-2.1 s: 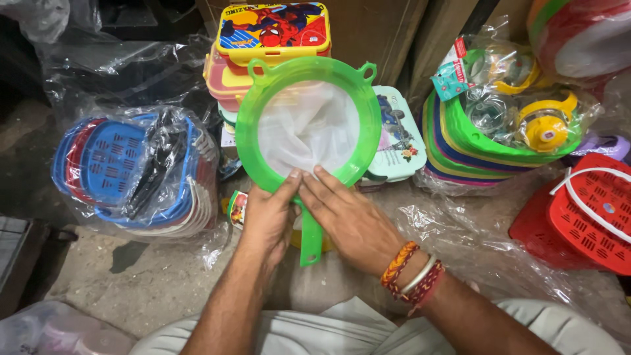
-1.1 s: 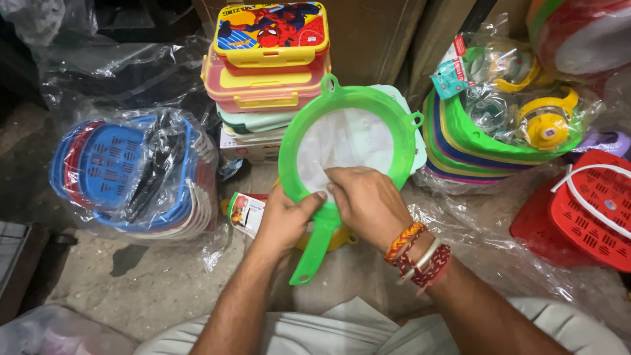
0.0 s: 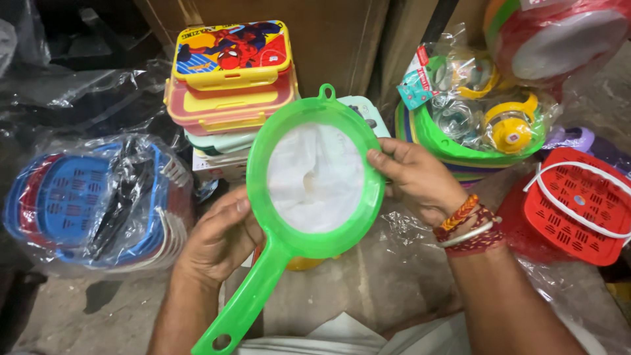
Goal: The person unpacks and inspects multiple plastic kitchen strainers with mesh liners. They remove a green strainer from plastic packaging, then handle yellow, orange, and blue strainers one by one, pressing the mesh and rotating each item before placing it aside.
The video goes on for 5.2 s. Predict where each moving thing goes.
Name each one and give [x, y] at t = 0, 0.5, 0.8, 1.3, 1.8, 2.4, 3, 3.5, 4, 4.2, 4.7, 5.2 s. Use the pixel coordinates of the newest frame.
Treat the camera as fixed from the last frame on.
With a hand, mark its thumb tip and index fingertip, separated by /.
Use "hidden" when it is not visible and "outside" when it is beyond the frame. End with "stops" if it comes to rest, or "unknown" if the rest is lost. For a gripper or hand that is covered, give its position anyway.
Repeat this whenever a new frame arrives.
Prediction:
green plastic mesh strainer: [315, 180] [313, 144] [317, 148] [292, 150] [291, 161] [293, 169] [322, 177] [340, 187] [328, 181] [335, 184] [342, 186] [348, 193]
left hand: [244, 200]/[280, 182] [275, 197]/[279, 183] [288, 223]/[297, 205] [255, 190]/[271, 173] [281, 201]/[291, 194] [269, 200]/[267, 205] [294, 203]/[291, 208] [308, 216]/[303, 216] [300, 208]/[295, 205] [303, 210]/[302, 207] [305, 212]/[304, 211] [310, 220]/[309, 215]
right hand: [370, 154]/[355, 151] [370, 143]/[360, 141] [371, 149]/[360, 145] [346, 155]/[337, 148] [346, 157]/[334, 156] [330, 180]/[347, 165] [303, 198]/[294, 180] [313, 195]/[313, 171] [314, 184]/[317, 172] [306, 195]/[297, 191] [326, 187]/[323, 156] [326, 194]/[328, 168]

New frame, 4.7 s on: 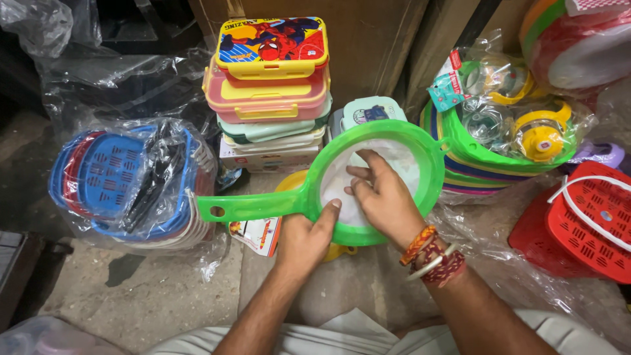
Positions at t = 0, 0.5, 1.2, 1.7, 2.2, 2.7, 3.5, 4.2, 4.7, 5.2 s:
green plastic mesh strainer: [374, 181] [379, 189] [334, 167] [329, 161] [326, 158] [339, 149] [346, 152] [336, 150] [333, 111] [343, 99]
left hand: [336, 204]/[333, 203] [341, 212]/[338, 208] [312, 195]/[303, 196] [309, 189]/[291, 183] [293, 179]/[293, 190] [272, 173]/[275, 155] [212, 167]/[242, 158] [291, 177]/[283, 182] [300, 177]/[314, 179] [323, 175]/[335, 178]
right hand: [357, 181]/[356, 150] [355, 189]/[359, 163] [372, 166]/[368, 144] [364, 170]/[361, 161] [363, 171]/[359, 163] [376, 160]/[374, 147] [382, 155]/[380, 144] [386, 143]/[391, 124] [343, 197]/[338, 198] [331, 202]/[361, 179]

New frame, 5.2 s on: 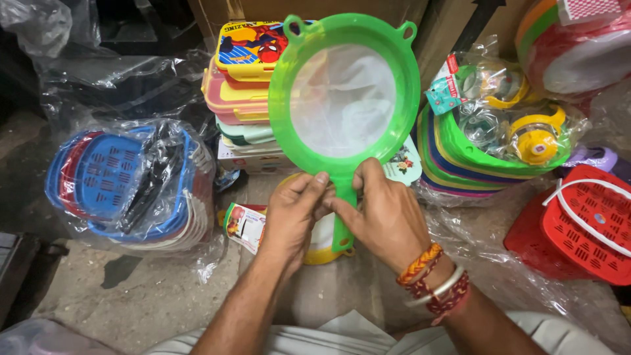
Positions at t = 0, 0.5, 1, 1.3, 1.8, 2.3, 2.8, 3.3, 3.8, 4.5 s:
green plastic mesh strainer: [344, 101] [391, 100] [373, 126] [377, 125] stops
yellow plastic mesh strainer: [315, 223] [315, 223] [315, 223] [312, 215] [313, 213] [309, 212] [307, 211] [307, 212] [309, 204] [323, 161]
left hand: [323, 176]/[335, 180] [294, 178]/[294, 170] [278, 190]/[271, 184] [291, 199]/[275, 188] [292, 209]/[270, 186] [289, 208]/[265, 187] [287, 209]/[266, 189] [281, 197]/[267, 188] [277, 183]/[270, 187] [293, 179]/[295, 183]
right hand: [330, 203]/[361, 180] [376, 173]/[396, 145] [377, 182]/[389, 176] [388, 175]/[394, 166] [380, 178]/[399, 152] [378, 169]/[390, 165] [338, 225]/[355, 220] [338, 203]/[349, 191] [337, 190]/[334, 183] [360, 169]/[370, 139]

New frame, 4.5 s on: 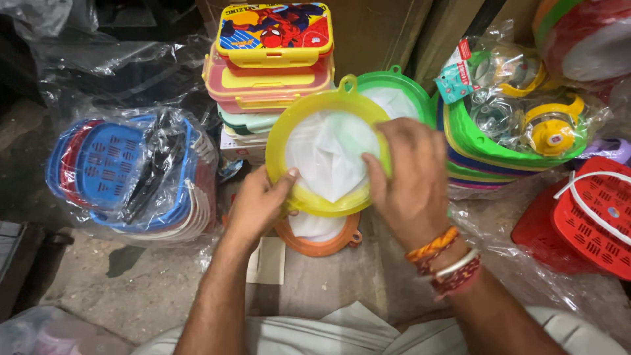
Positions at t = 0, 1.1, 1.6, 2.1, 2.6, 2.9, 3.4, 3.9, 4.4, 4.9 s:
yellow plastic mesh strainer: [330, 155] [356, 167] [344, 173] [333, 157] [318, 150] [303, 147] [315, 146] [318, 149] [310, 144] [312, 147]
left hand: [296, 171]/[297, 175] [317, 184]/[314, 182] [305, 182]/[289, 183] [293, 172]/[286, 177] [280, 168]/[270, 173] [267, 167]/[256, 171] [275, 164]/[266, 169] [278, 164]/[275, 165] stops
right hand: [365, 161]/[377, 130] [410, 138]/[426, 119] [405, 142]/[395, 146] [407, 150]/[400, 153] [408, 144]/[399, 143] [402, 142]/[394, 142] [407, 141]/[400, 145] [408, 142]/[404, 144] [410, 139]/[405, 128] [402, 146]/[405, 133]

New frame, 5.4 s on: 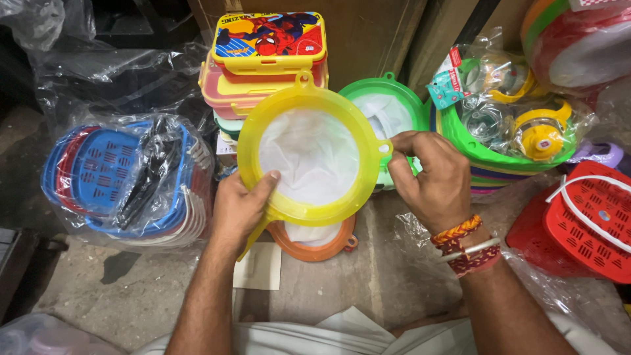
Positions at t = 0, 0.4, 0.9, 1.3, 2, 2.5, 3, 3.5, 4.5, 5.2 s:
yellow plastic mesh strainer: [309, 157] [305, 158] [302, 162] [300, 158] [304, 161] [305, 161] [314, 167] [314, 168] [322, 176] [315, 189]
left hand: [276, 175]/[276, 177] [273, 175]/[273, 176] [269, 177]/[268, 175] [268, 176]/[268, 174] [271, 179]/[273, 179] [274, 180]/[277, 184] [284, 186]/[287, 191] [284, 185]/[287, 192] [294, 195]/[296, 205] [281, 197]/[285, 194]
right hand: [396, 152]/[399, 147] [392, 155]/[394, 146] [393, 164]/[392, 157] [391, 163]/[385, 150] [389, 158]/[390, 150] [387, 149]/[387, 140] [394, 144]/[394, 140] [393, 144]/[392, 143] [397, 149]/[400, 148] [418, 133]/[418, 132]

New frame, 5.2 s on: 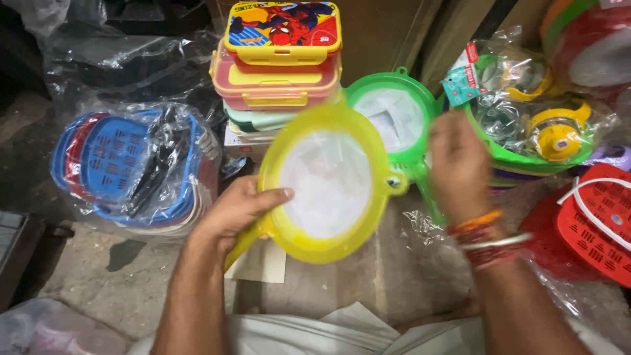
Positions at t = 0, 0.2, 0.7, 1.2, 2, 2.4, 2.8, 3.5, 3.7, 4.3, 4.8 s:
yellow plastic mesh strainer: [324, 183] [327, 178] [337, 186] [328, 196] [351, 162] [361, 149] [311, 157] [314, 185] [318, 187] [325, 178] [320, 169]
left hand: [290, 191]/[294, 188] [291, 187]/[294, 186] [300, 190]/[296, 188] [299, 158]/[286, 147] [252, 158]/[250, 171] [217, 148]/[214, 142] [242, 150]/[240, 128] [285, 158]/[284, 132] [299, 165]/[297, 142] [294, 164]/[302, 148] [272, 159]/[286, 142]
right hand: [434, 129]/[433, 128] [447, 120]/[443, 121] [373, 155]/[390, 134] [362, 164]/[369, 150] [401, 136]/[395, 124] [414, 131]/[408, 122] [357, 172]/[359, 157] [353, 173]/[364, 132] [363, 164]/[362, 150] [357, 164]/[364, 133] [317, 229]/[313, 179]

